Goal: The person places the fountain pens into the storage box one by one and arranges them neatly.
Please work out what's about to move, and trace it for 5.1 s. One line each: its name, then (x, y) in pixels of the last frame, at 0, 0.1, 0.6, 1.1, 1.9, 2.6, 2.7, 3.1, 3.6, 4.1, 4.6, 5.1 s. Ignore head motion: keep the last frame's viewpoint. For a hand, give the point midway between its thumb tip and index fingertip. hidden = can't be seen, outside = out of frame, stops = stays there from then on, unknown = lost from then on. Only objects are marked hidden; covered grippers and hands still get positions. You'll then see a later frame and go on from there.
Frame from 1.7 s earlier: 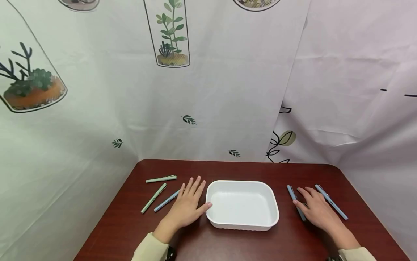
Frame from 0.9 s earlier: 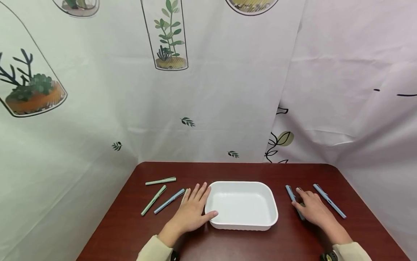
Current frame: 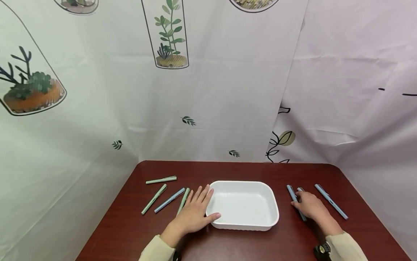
light blue fountain pen: (296, 202) (296, 202) (291, 195) (289, 192) (267, 193) (247, 198) (246, 198) (238, 200) (227, 203) (223, 205) (219, 205) (218, 205)
right hand: (295, 201) (295, 201) (292, 196) (286, 192) (263, 195) (245, 201) (242, 201) (235, 205) (225, 209) (219, 211) (217, 212) (217, 215)

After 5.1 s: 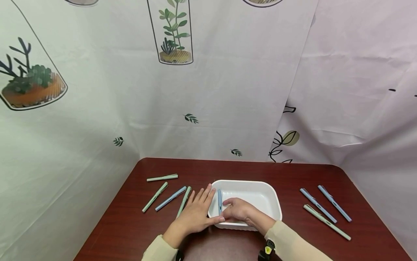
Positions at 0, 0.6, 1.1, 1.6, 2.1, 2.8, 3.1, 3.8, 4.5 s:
right hand: (219, 215) (224, 212) (231, 206) (243, 200) (263, 195) (283, 199) (294, 200) (313, 217) (322, 225)

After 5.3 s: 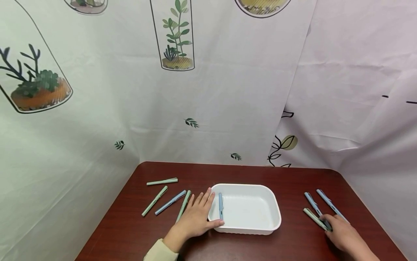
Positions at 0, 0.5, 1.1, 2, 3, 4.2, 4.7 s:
light green fountain pen: (324, 227) (325, 225) (314, 211) (298, 207) (276, 204) (255, 206) (247, 206)
right hand: (324, 230) (326, 229) (314, 216) (298, 213) (275, 211) (254, 212) (246, 212)

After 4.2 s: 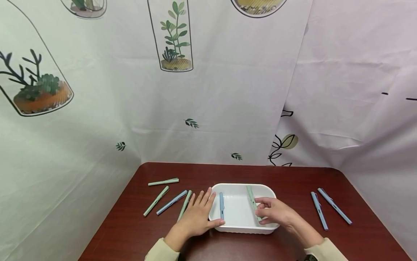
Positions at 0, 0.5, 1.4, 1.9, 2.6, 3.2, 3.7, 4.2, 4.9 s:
light green fountain pen: (255, 205) (247, 205) (234, 208) (229, 208) stops
right hand: (254, 211) (246, 212) (233, 215) (228, 216) (227, 219) (237, 211) (252, 205) (271, 201) (296, 203)

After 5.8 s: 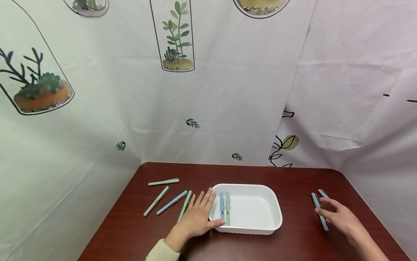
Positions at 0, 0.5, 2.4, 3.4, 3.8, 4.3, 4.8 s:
light blue fountain pen: (320, 212) (320, 212) (314, 208) (301, 205) (294, 204) (284, 204) (273, 204)
right hand: (318, 206) (321, 209) (312, 210) (300, 207) (293, 207) (283, 209) (272, 208)

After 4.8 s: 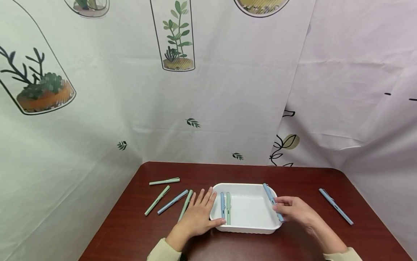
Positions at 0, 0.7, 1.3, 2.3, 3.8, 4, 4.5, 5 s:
light blue fountain pen: (274, 203) (260, 203) (251, 204) (239, 208) (234, 208) stops
right hand: (273, 208) (258, 209) (249, 212) (236, 217) (254, 204) (261, 201) (281, 197) (298, 195)

